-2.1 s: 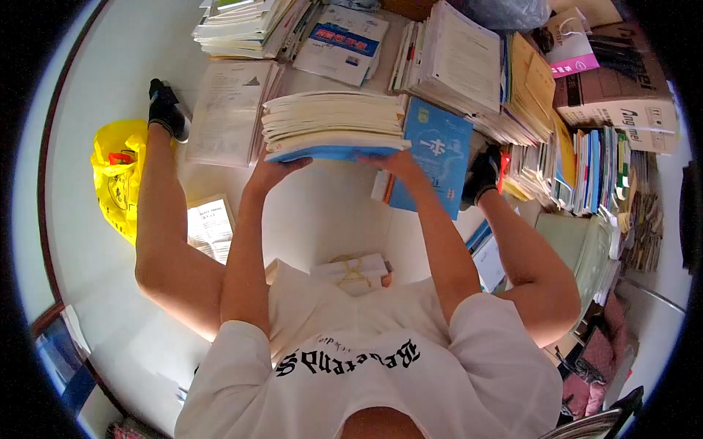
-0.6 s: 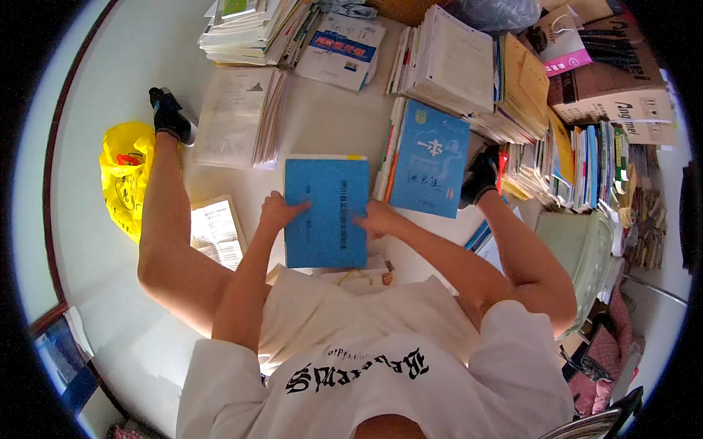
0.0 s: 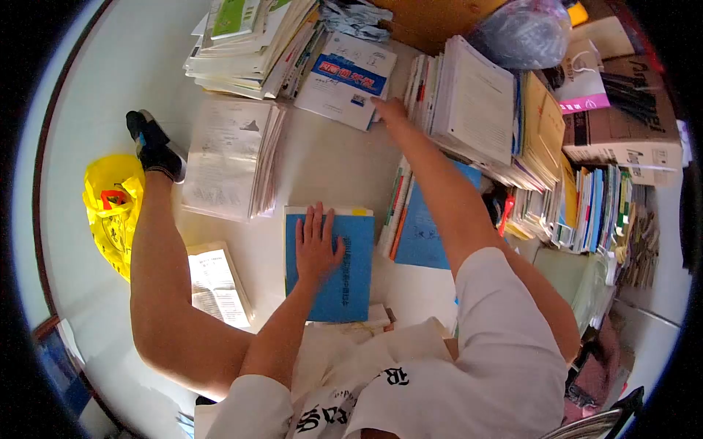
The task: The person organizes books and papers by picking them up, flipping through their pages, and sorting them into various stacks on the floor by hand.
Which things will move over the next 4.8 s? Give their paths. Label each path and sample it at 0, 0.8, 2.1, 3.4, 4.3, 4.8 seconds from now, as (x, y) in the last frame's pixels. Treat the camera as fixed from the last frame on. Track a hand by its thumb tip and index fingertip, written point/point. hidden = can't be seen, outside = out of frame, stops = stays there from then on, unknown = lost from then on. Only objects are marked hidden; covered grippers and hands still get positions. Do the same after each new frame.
white and blue workbook bundle with yellow edge: (346, 80) (346, 84) (370, 172) (366, 165) (346, 271) (347, 273)
loose white printed sheet: hidden hidden hidden (417, 208) (374, 220) (377, 236)
right hand: (374, 100)/(385, 104) (365, 98)/(368, 95) (384, 177)/(392, 152) (427, 150)/(412, 140) (375, 243)/(387, 230) (381, 245)/(389, 238)

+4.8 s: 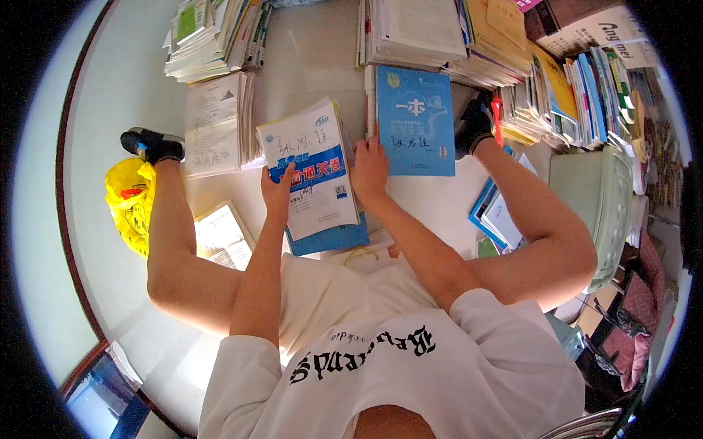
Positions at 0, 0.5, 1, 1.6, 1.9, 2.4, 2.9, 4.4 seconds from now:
white and blue workbook bundle with yellow edge: (310, 173) (320, 164) (296, 184) hidden hidden hidden hidden hidden
loose white printed sheet: (348, 148) (367, 107) (335, 134) (314, 164) (307, 147) (324, 183) (324, 153) (327, 29)
left hand: (292, 165)/(283, 163) (291, 169)/(280, 165) (287, 165)/(283, 165) (294, 164)/(282, 153) (291, 158)/(278, 139) (297, 195)/(287, 178) (306, 187)/(301, 175) (308, 53)/(294, 44)
right hand: (356, 157)/(360, 147) (399, 106)/(407, 110) (373, 132)/(383, 125) (348, 158)/(361, 144) (345, 135)/(352, 131) (365, 181)/(367, 155) (357, 173)/(358, 153) (343, 57)/(346, 37)

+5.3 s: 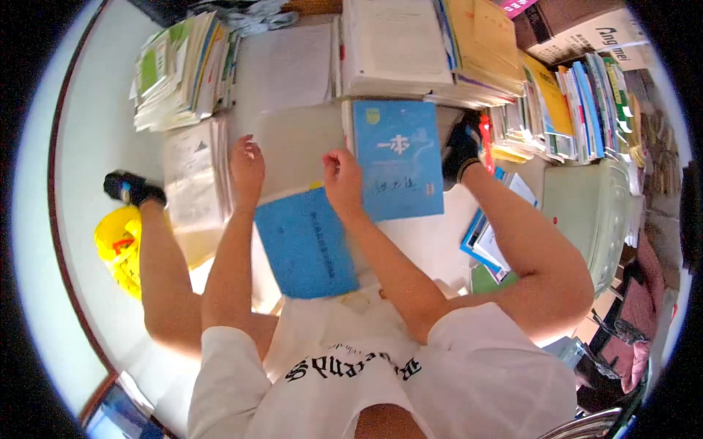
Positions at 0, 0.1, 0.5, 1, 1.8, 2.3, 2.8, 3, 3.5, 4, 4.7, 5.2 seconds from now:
blue book with black title: (305, 243) (305, 243) (306, 238) (305, 238) (277, 91) (295, 62) stops
white and blue workbook with handwritten name: hidden hidden hidden hidden (302, 240) (302, 240) (302, 240) (302, 240) (302, 240) (307, 242) (292, 241) (286, 228)
left hand: (255, 146)/(249, 137) (249, 174)/(237, 166) (276, 240)/(252, 233) (276, 242)/(264, 225) (251, 102)/(241, 98) (273, 66)/(263, 58) (270, 71)/(252, 66) (275, 74)/(256, 67) (260, 140)/(251, 130) (276, 230)/(275, 232) (264, 241)/(261, 227) (255, 225)/(250, 216)
right hand: (328, 163)/(328, 159) (325, 185)/(326, 176) (324, 214)/(335, 194) (319, 206)/(342, 183) (302, 80)/(313, 77) (314, 65)/(331, 51) (312, 77)/(324, 55) (316, 78)/(325, 59) (294, 148)/(297, 138) (292, 200)/(306, 184) (308, 159)/(314, 167) (308, 179)/(308, 184)

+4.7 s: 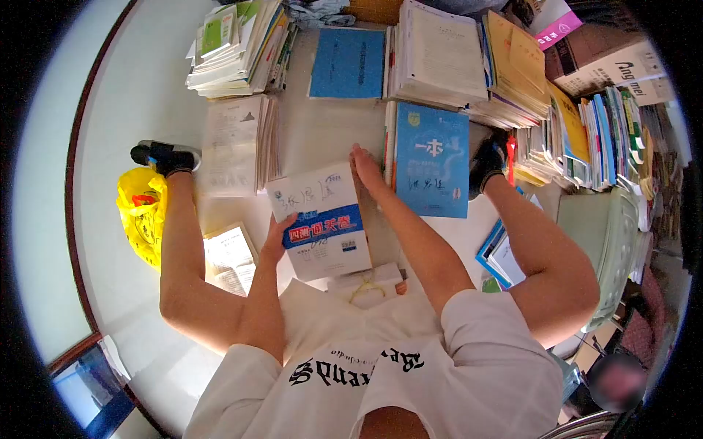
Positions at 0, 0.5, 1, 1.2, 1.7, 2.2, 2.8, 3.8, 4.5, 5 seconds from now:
white and blue workbook with handwritten name: (320, 224) (313, 211) (323, 207) (324, 205) (324, 208) (322, 200) (324, 108) (346, 52) (357, 54) (357, 54)
white and blue workbook with red title: hidden hidden hidden hidden hidden hidden (331, 217) (331, 217) (327, 204) (328, 201)
left hand: (295, 216)/(292, 204) (289, 199)/(284, 191) (301, 205)/(278, 193) (305, 208)/(282, 193) (302, 207)/(284, 199) (301, 190)/(299, 178) (289, 108)/(296, 102) (318, 85)/(306, 70) (307, 200)/(294, 189) (320, 222)/(305, 203)
right hand: (349, 148)/(351, 158) (347, 165)/(344, 173) (349, 191)/(363, 182) (354, 192)/(366, 182) (354, 194)/(365, 184) (355, 181)/(368, 172) (352, 143)/(341, 143) (369, 82)/(379, 72) (351, 165)/(362, 163) (352, 209)/(367, 193)

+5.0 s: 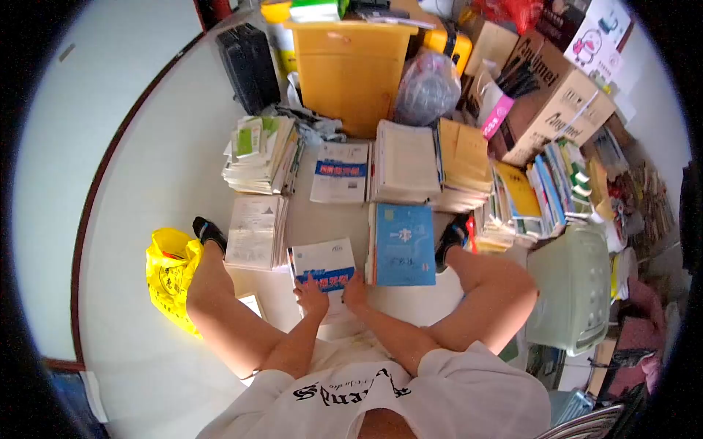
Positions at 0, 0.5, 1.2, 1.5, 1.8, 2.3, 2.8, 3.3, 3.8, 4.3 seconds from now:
white and blue workbook with red title: (326, 280) (328, 280) (330, 261) (316, 216) (321, 177) (341, 170) stops
left hand: (320, 291)/(309, 277) (314, 289)/(290, 290) (309, 261)/(302, 256) (293, 218)/(291, 213) (300, 187)/(297, 184) (318, 192)/(317, 184) (312, 228)/(310, 219) (316, 290)/(301, 285) (309, 291)/(295, 285) (309, 288)/(299, 281)
right hand: (344, 282)/(355, 270) (354, 295)/(357, 280) (354, 267)/(365, 266) (346, 233)/(349, 227) (350, 193)/(351, 191) (359, 192)/(365, 183) (348, 223)/(361, 210) (346, 274)/(355, 264) (355, 274)/(359, 267) (354, 272)/(357, 266)

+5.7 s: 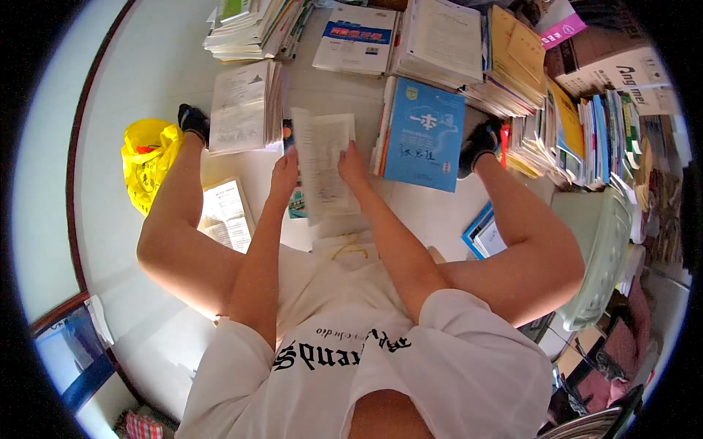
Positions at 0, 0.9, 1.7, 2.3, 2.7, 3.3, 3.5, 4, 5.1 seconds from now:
teal study guide: (294, 198) (323, 162) (334, 83) (359, 31) (359, 34) (359, 34) (359, 34) (359, 34) hidden
white workbook with green graphic: hidden hidden (324, 170) (324, 170) (324, 170) (326, 166) (329, 166) (323, 92) (374, 33)
yellow workbook: hidden hidden hidden hidden hidden (285, 135) (285, 135) (285, 135) (324, 164)
left hand: (295, 154)/(299, 160) (317, 170)/(305, 166) (308, 105)/(308, 103) (327, 55)/(330, 55) (302, 91)/(303, 86) (300, 160)/(286, 152) (302, 158)/(289, 146) (290, 84)/(287, 76) (299, 164)/(280, 158)
right hand: (344, 151)/(350, 143) (353, 153)/(362, 146) (370, 93)/(373, 90) (378, 56)/(385, 53) (373, 74)/(387, 68) (347, 144)/(357, 140) (347, 142)/(361, 135) (353, 114)/(356, 111) (350, 160)/(362, 146)

